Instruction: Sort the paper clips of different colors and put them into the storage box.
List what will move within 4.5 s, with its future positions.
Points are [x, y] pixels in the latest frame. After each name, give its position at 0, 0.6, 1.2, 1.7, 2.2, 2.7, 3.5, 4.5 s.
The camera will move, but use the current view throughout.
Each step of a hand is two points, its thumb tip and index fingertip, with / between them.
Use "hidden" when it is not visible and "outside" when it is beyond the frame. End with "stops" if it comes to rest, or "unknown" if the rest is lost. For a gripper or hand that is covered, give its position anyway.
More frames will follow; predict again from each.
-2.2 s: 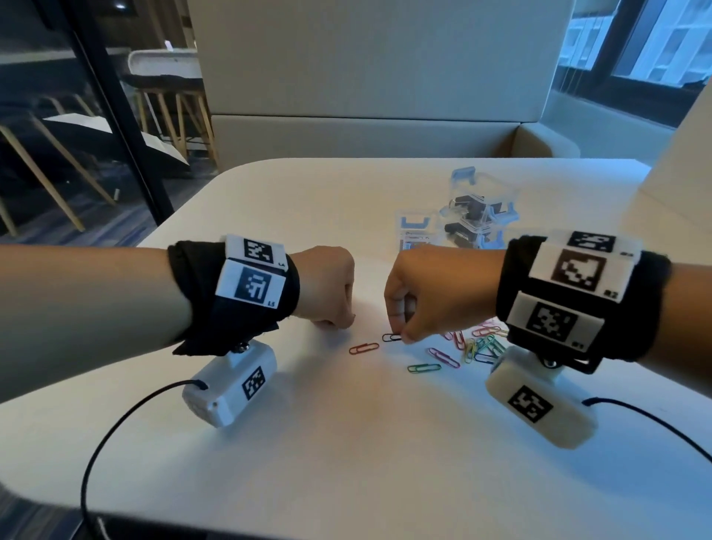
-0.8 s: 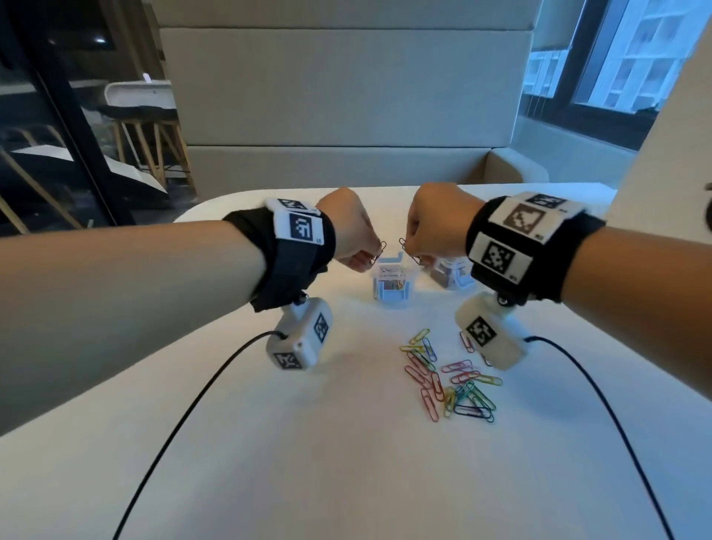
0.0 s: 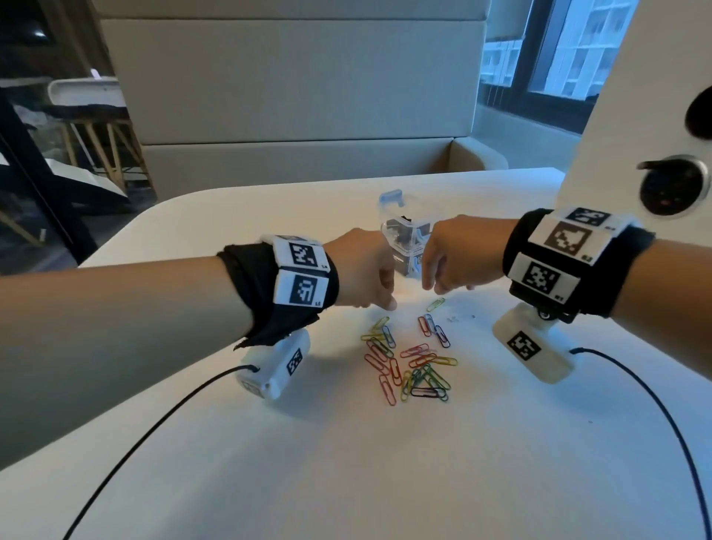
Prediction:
left hand: [401, 302]/[387, 297] [394, 326]/[377, 328] [401, 306]/[409, 301] [435, 317]/[441, 312] [432, 320]/[431, 318] [377, 254]/[377, 255] [349, 245]/[347, 244] [372, 327]/[380, 327]
right hand: [436, 288]/[423, 292] [439, 310]/[447, 308] [457, 291]/[439, 296] [468, 318]/[466, 319] [464, 320]/[475, 326] [416, 251]/[414, 257] [367, 235]/[367, 239] [438, 332]/[434, 324]

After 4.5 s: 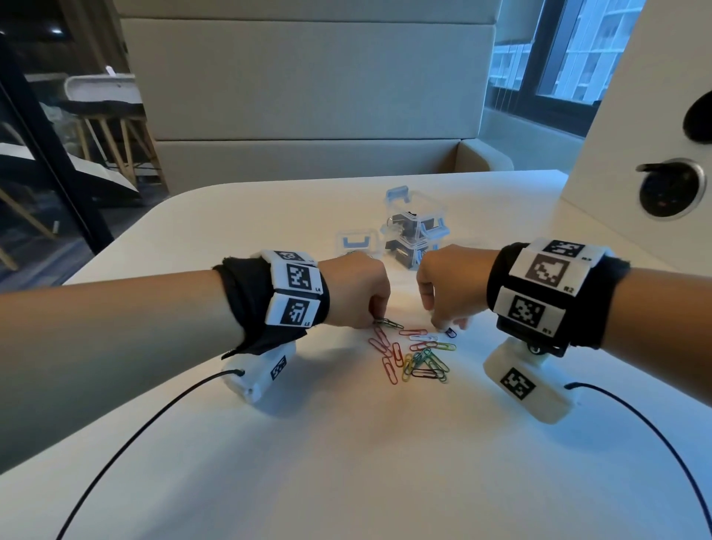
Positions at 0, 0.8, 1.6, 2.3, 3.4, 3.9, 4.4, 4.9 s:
left hand: [377, 313]/[384, 315] [368, 302]/[369, 306] [366, 275]/[368, 276] [392, 321]/[401, 321] [375, 322]/[373, 325] [344, 227]/[339, 238] [365, 262]/[364, 268] [379, 338]/[370, 336]
right hand: [439, 320]/[435, 314] [428, 305]/[440, 310] [387, 267]/[378, 270] [406, 325]/[415, 327] [394, 261]/[392, 272] [366, 228]/[369, 226] [382, 262]/[376, 268] [418, 346]/[421, 340]

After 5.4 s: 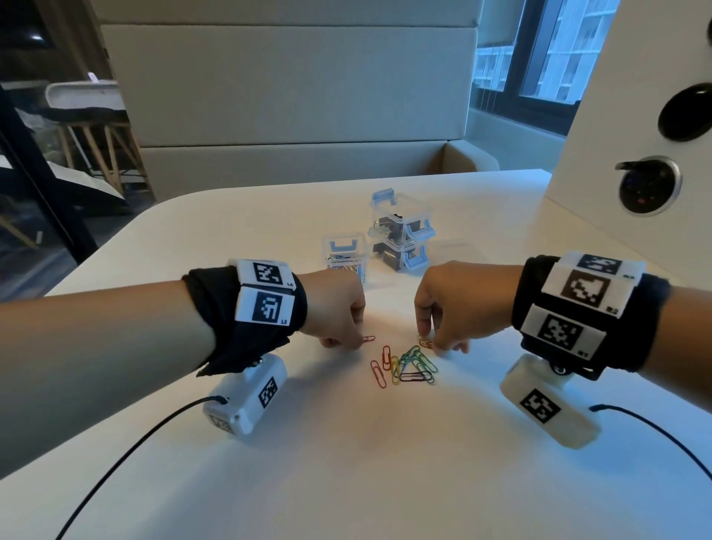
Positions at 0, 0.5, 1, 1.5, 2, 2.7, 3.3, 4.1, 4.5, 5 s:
left hand: [355, 337]/[353, 343] [350, 342]/[357, 340] [365, 332]/[371, 332] [376, 377]/[382, 378] [332, 258]/[331, 259] [368, 361]/[387, 357] [377, 361]/[373, 359] [380, 363]/[371, 361] [359, 356]/[364, 357] [380, 350]/[388, 347]
right hand: [434, 344]/[427, 340] [423, 339]/[436, 346] [358, 211]/[348, 217] [356, 254]/[345, 252] [371, 268]/[356, 272] [413, 372]/[398, 355] [411, 360]/[410, 354] [404, 352]/[419, 349] [410, 339]/[420, 345] [416, 370]/[431, 364]

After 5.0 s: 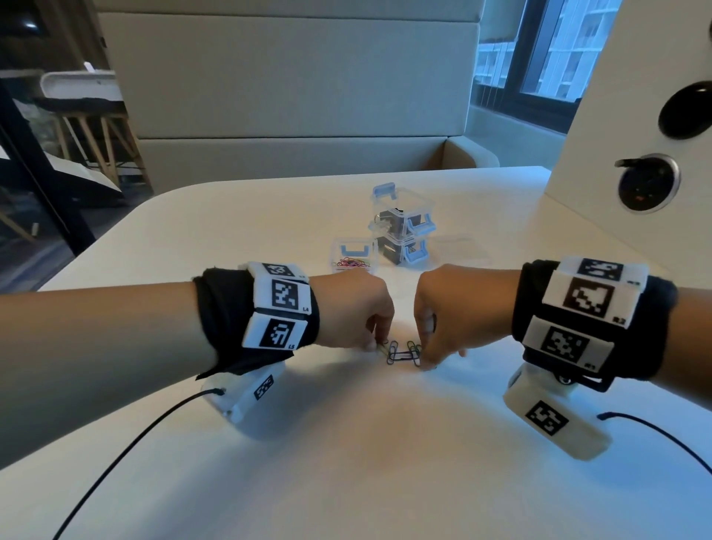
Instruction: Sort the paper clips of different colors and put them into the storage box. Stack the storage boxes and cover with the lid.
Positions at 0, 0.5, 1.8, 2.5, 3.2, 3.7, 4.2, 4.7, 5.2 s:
stacked clear boxes of binder clips: [402, 228] [402, 228] [402, 228] [402, 228] [402, 228] [402, 228] [437, 252] [409, 316] [396, 332]
black paper clip: [403, 356] [403, 356] [403, 356] [400, 326] hidden hidden hidden hidden hidden
left hand: [379, 341]/[388, 338] [370, 334]/[362, 340] [390, 335]/[372, 327] [383, 344]/[370, 349] [341, 232]/[339, 237] [359, 238]/[359, 229] [381, 263]/[379, 256] [372, 330]/[360, 282] [339, 325]/[347, 314]
right hand: [415, 361]/[430, 355] [418, 353]/[439, 341] [394, 333]/[390, 325] [412, 326]/[416, 332] [372, 217]/[376, 231] [375, 235]/[406, 193] [430, 282]/[416, 225] [398, 339]/[372, 273] [393, 345]/[367, 279]

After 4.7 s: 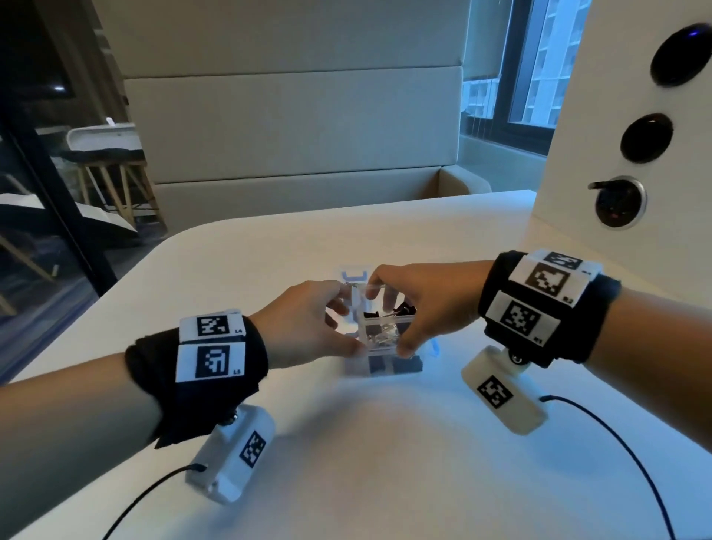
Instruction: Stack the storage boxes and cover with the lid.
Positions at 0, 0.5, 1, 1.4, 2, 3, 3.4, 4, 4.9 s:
clear box of colored paper clips: [354, 284] [354, 284] [354, 284] [354, 284] [354, 284] [354, 284] [354, 284] [354, 284] [370, 286]
stacked clear boxes of binder clips: [392, 332] [382, 345] [369, 341] [368, 339] [375, 333] [377, 331] [362, 334] [365, 332] [371, 345]
left hand: [368, 350]/[358, 307] [339, 346]/[346, 336] [332, 347]/[339, 345] [349, 353]/[348, 348] [375, 350]/[370, 298] [379, 352]/[368, 300] [342, 298]/[359, 300] [340, 294]/[357, 312] [315, 311]/[336, 313]
right hand: [392, 357]/[367, 299] [388, 362]/[363, 304] [384, 361]/[358, 306] [382, 362]/[357, 305] [397, 284]/[413, 307] [419, 308]/[414, 310] [415, 296]/[416, 302] [381, 284]/[323, 279] [363, 298]/[355, 254]

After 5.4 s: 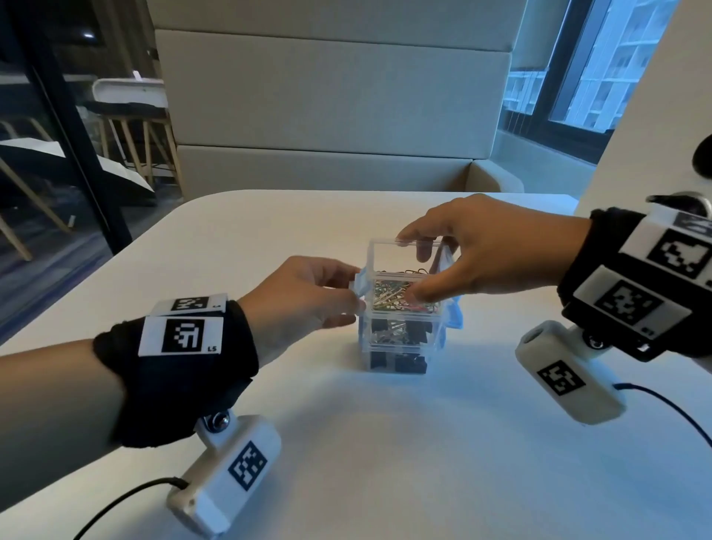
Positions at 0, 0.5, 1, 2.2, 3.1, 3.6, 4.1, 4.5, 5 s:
clear box of colored paper clips: [402, 281] [403, 278] [399, 277] [408, 280] [410, 279] [410, 264] [405, 265] [406, 268] [403, 277]
clear plastic lid: hidden hidden hidden hidden hidden hidden [499, 297] [426, 200] [406, 244]
left hand: [358, 311]/[371, 291] [352, 276]/[356, 263] [379, 299]/[362, 229] [407, 314]/[393, 258] [408, 315]/[393, 260] [411, 277]/[402, 217] [400, 286]/[360, 250] [402, 306]/[360, 256] [379, 264]/[382, 201]
right hand: [399, 292]/[388, 240] [398, 291]/[388, 233] [395, 297]/[385, 238] [445, 303]/[439, 279] [481, 251]/[450, 243] [496, 301]/[465, 246] [486, 312]/[464, 283] [432, 246]/[397, 184] [422, 252]/[395, 245]

